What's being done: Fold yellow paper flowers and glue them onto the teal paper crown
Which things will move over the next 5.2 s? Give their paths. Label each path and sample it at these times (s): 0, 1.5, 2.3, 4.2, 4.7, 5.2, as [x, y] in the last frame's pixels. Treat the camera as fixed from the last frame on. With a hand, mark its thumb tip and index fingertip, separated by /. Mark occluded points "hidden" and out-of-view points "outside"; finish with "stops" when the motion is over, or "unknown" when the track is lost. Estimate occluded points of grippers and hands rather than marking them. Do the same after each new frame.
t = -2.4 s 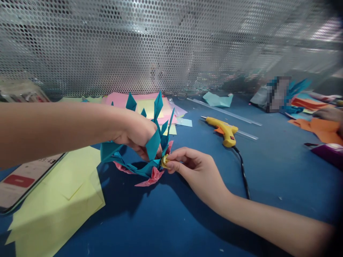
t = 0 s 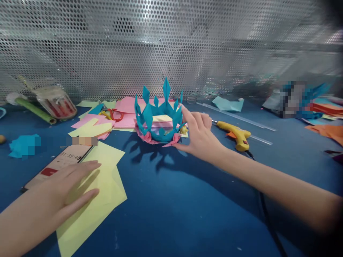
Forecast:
teal paper crown: [160, 123] [163, 113] stops
small yellow paper flower: [184, 131] [182, 119] stops
yellow origami paper square: [102, 163] [163, 187] [158, 174] [158, 172] [164, 193] [153, 187]
left hand: [93, 180]/[99, 165] [136, 185]/[150, 188] [132, 191]/[150, 189] unknown
right hand: [175, 138]/[180, 103] [164, 177]/[157, 166] [168, 173]/[158, 159] [171, 179]/[158, 152] [172, 183]/[168, 196] [168, 207]/[160, 211]

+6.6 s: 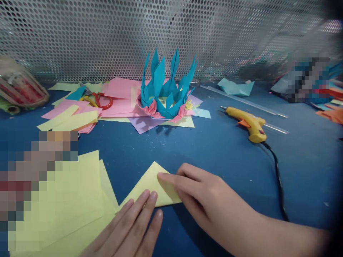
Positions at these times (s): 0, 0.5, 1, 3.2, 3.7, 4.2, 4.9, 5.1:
yellow origami paper square: [154, 188] [154, 189] [154, 188] [158, 189] [150, 197] [152, 185] [167, 185] [161, 182]
right hand: [177, 184]/[160, 185] [177, 183]/[158, 177] [178, 182]/[159, 176] [203, 177]/[214, 206] [176, 205]/[171, 204] [181, 178]/[180, 192] [178, 163]/[173, 164] [167, 188]/[167, 177]

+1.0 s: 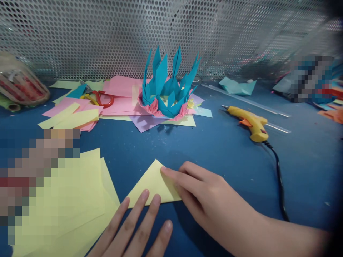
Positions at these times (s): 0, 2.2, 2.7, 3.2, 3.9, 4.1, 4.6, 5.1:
yellow origami paper square: [155, 186] [159, 187] [152, 195] [154, 182] [169, 182] [163, 180] [160, 185] [159, 189]
right hand: [179, 180]/[160, 174] [205, 176]/[216, 204] [178, 202]/[172, 202] [183, 176]/[182, 190] [180, 161]/[175, 162] [169, 186]/[169, 176] [168, 185]/[171, 187] [167, 184]/[164, 189]

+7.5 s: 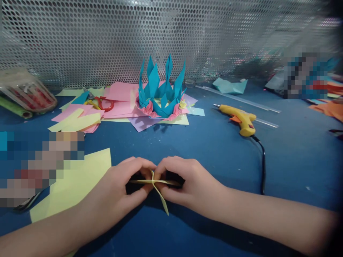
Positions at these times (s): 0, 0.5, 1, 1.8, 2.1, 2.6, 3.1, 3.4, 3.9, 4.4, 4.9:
yellow origami paper square: [154, 183] [155, 179] [148, 178] [154, 169] [152, 167] [150, 168] [151, 164] [154, 159] [152, 161] [152, 173] [151, 177]
left hand: [143, 184]/[159, 175] [149, 178]/[148, 185] [148, 179]/[149, 191] [148, 167]/[146, 182] [150, 170]/[147, 178] [149, 169]/[145, 182] [138, 155]/[144, 164] [143, 161]/[148, 160] [151, 173]/[147, 161] [143, 167]/[151, 167] [144, 178]/[149, 184]
right hand: [163, 186]/[157, 187] [157, 180]/[157, 184] [152, 192]/[156, 185] [162, 164]/[150, 146] [159, 166]/[147, 152] [156, 175]/[146, 179] [155, 174]/[148, 152] [159, 165]/[168, 157] [162, 167]/[161, 170] [159, 173]/[157, 171] [155, 180]/[156, 182]

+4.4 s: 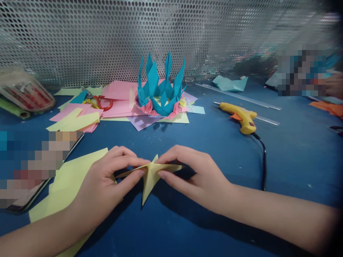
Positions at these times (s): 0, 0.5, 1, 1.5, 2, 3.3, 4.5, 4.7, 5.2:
yellow origami paper square: [152, 172] [152, 177] [151, 178] [152, 175] [151, 171] [149, 174] [160, 172] stops
left hand: [143, 167]/[151, 166] [144, 178]/[150, 183] [152, 181]/[158, 182] [155, 183]/[158, 171] [146, 177]/[152, 184] [145, 181]/[141, 191] [148, 170]/[144, 173] [143, 166]/[147, 183] [151, 179]/[153, 181]
right hand: [159, 172]/[157, 170] [155, 180]/[156, 181] [155, 178]/[157, 181] [154, 175]/[165, 176] [153, 176]/[161, 176] [155, 175]/[155, 182] [162, 163]/[169, 172] [160, 165]/[166, 171] [159, 182]/[162, 189]

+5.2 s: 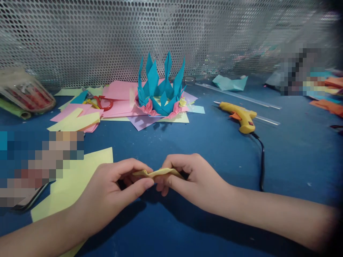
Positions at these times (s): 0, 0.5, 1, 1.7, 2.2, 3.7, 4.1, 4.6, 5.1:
yellow origami paper square: [160, 173] [163, 182] [157, 174] [162, 173] stops
left hand: [151, 179]/[153, 180] [151, 182]/[143, 199] [145, 180]/[127, 192] [153, 218]/[165, 185] [158, 227]/[165, 179] [144, 206]/[167, 184] [145, 204]/[168, 183] [147, 206]/[170, 183] [146, 208]/[168, 182]
right hand: [159, 181]/[162, 188] [158, 169]/[161, 182] [161, 161]/[155, 156] [177, 155]/[160, 154] [175, 162]/[162, 172] [165, 160]/[157, 165] [164, 159]/[157, 165] [169, 163]/[158, 169] [170, 163]/[161, 169]

